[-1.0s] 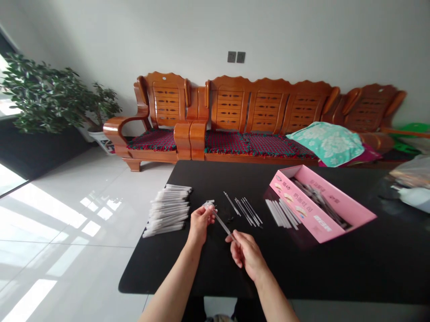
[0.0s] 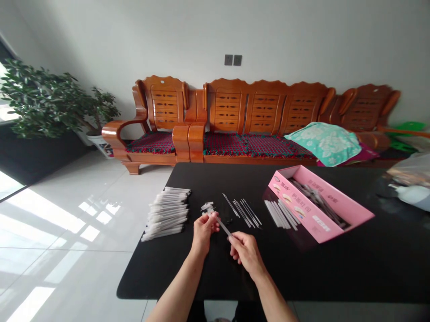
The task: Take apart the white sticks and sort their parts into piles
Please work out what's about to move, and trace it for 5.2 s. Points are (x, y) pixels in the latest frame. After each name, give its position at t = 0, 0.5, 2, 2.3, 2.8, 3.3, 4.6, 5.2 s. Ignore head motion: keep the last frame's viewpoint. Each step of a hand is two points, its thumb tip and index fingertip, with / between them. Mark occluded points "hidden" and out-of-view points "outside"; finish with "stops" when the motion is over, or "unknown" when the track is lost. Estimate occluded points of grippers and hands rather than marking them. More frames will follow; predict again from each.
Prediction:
translucent white pen barrel: (226, 229) (287, 214) (271, 214) stops
translucent white pen barrel: hidden hidden hidden hidden (169, 230) (192, 222) (219, 220) (219, 220)
left hand: (217, 213)/(218, 214) (205, 211)/(204, 207) (194, 219)/(199, 213) (177, 225)/(181, 221) (180, 226)/(183, 224) (201, 223)/(205, 223) (215, 210)/(217, 214) (214, 211)/(216, 214)
right hand: (229, 236)/(227, 242) (288, 224)/(288, 225) (239, 223)/(239, 226) (239, 224)/(239, 226) (239, 224)/(239, 227) (226, 226)/(223, 232) (230, 227)/(228, 235) (228, 227)/(228, 234)

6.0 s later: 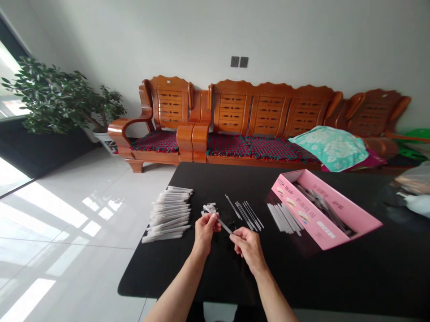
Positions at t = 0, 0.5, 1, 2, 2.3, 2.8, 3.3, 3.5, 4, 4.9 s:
translucent white pen barrel: (222, 223) (222, 223) (214, 218) (214, 215) (229, 223) (228, 232) (232, 233) (231, 232) (283, 216) (274, 218)
thin pen refill: hidden hidden (232, 230) (254, 216) stops
small white end cap: hidden hidden hidden hidden hidden hidden hidden (220, 215) (206, 221) hidden
left hand: (219, 213)/(219, 217) (218, 213)/(218, 218) (214, 212)/(215, 215) (215, 211)/(216, 212) (231, 221)/(234, 221) (223, 214)/(228, 219) (225, 213)/(229, 218) (217, 209)/(222, 214) (212, 218)/(210, 220) (203, 223)/(203, 215)
right hand: (231, 233)/(232, 238) (232, 234)/(233, 241) (236, 232)/(236, 234) (258, 225)/(256, 226) (235, 229)/(229, 238) (232, 232)/(227, 244) (235, 231)/(225, 242) (236, 240)/(232, 251) (287, 216)/(288, 222) (259, 231)/(259, 228)

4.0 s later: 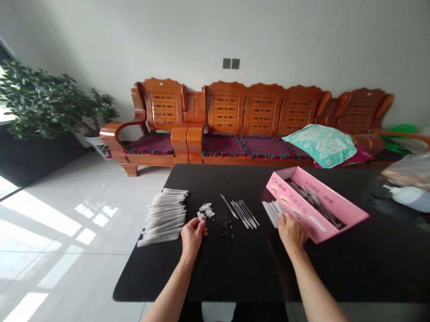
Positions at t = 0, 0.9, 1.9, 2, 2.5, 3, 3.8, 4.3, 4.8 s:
translucent white pen barrel: (277, 213) (268, 214) stops
translucent white pen barrel: hidden hidden (190, 224) (198, 224) (215, 219) (215, 219) (216, 219) (209, 216) (209, 216)
left hand: (207, 218)/(206, 220) (199, 224)/(199, 216) (202, 229)/(207, 228) (208, 231)/(214, 229) (215, 217)/(219, 219) (215, 214)/(219, 218) stops
right hand: (281, 213)/(282, 218) (254, 228)/(254, 225) (227, 231)/(225, 240) (221, 229)/(218, 241) (227, 225)/(223, 233) (224, 226)/(223, 233) (226, 224)/(222, 234) (225, 230)/(227, 235) (229, 227)/(227, 228)

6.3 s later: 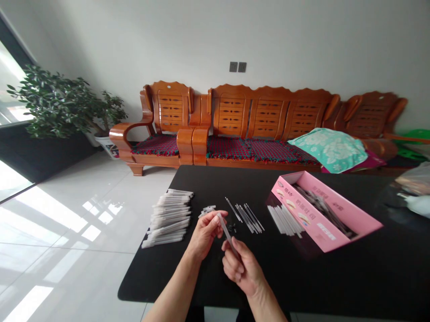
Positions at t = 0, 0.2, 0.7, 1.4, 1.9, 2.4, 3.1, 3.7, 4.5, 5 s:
translucent white pen barrel: (226, 233) (228, 235) (267, 229) (276, 219) stops
translucent white pen barrel: hidden hidden hidden hidden hidden hidden (188, 225) (226, 222) (213, 222) (213, 221)
small white end cap: hidden (219, 217) (203, 207) (203, 215) hidden hidden hidden hidden hidden hidden
left hand: (220, 216)/(226, 214) (223, 219)/(228, 220) (202, 206)/(204, 204) (206, 218)/(204, 212) (207, 218)/(207, 211) (175, 226)/(179, 222) (192, 224)/(197, 221) (214, 224)/(217, 226) (217, 218)/(218, 222) (215, 218)/(216, 222)
right hand: (235, 238)/(224, 249) (235, 240)/(228, 252) (268, 233)/(265, 233) (278, 222)/(279, 221) (270, 226)/(270, 224) (270, 227)/(271, 225) (253, 227)/(252, 229) (235, 227)/(231, 234) (227, 231)/(225, 239) (226, 230)/(224, 238)

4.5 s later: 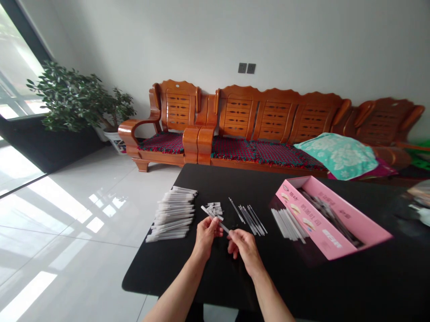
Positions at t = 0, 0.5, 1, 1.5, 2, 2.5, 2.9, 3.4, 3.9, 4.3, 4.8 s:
translucent white pen barrel: (217, 221) (216, 220) (215, 220) (216, 222) (211, 221) (207, 214) (202, 212) (209, 217) (213, 219) (229, 229) (225, 230)
thin pen refill: hidden hidden hidden hidden (229, 233) (229, 230) (279, 226) (259, 221) (252, 219) stops
left hand: (221, 218)/(221, 222) (219, 217)/(220, 221) (219, 218)/(220, 222) (220, 219)/(220, 224) (216, 217)/(216, 222) (211, 213)/(212, 216) (207, 211)/(209, 213) (212, 215)/(214, 217) (217, 218)/(219, 221) (229, 226)/(232, 228) (218, 213)/(222, 217)
right hand: (231, 231)/(228, 239) (229, 230)/(227, 237) (227, 233)/(228, 239) (229, 235)/(230, 244) (239, 231)/(238, 234) (241, 235)/(238, 238) (285, 237)/(284, 239) (267, 232)/(265, 232) (257, 229)/(255, 227) (236, 229)/(231, 238) (229, 233)/(224, 243)

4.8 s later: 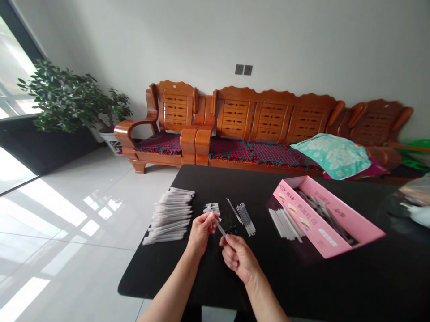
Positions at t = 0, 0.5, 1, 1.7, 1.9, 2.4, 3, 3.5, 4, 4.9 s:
translucent white pen barrel: (222, 231) (243, 231) (292, 220) (257, 217) (257, 217) (264, 217) hidden hidden hidden hidden
translucent white pen: hidden hidden hidden hidden hidden hidden (188, 223) (221, 218) (216, 215) (218, 219)
small white end cap: (213, 216) (209, 207) (208, 217) hidden hidden hidden hidden hidden hidden hidden
left hand: (215, 214)/(219, 217) (209, 207)/(212, 209) (211, 219)/(208, 213) (189, 224)/(193, 219) (181, 225)/(185, 222) (180, 225)/(182, 224) (197, 223)/(200, 223) (215, 221)/(217, 221) (219, 213)/(221, 215) (221, 218)/(222, 218)
right hand: (227, 234)/(221, 244) (246, 240)/(242, 243) (289, 222)/(293, 223) (267, 231)/(267, 231) (264, 226)/(267, 228) (266, 222)/(268, 226) (243, 221)/(242, 231) (230, 222)/(229, 231) (229, 221)/(227, 230) (232, 226)/(230, 232)

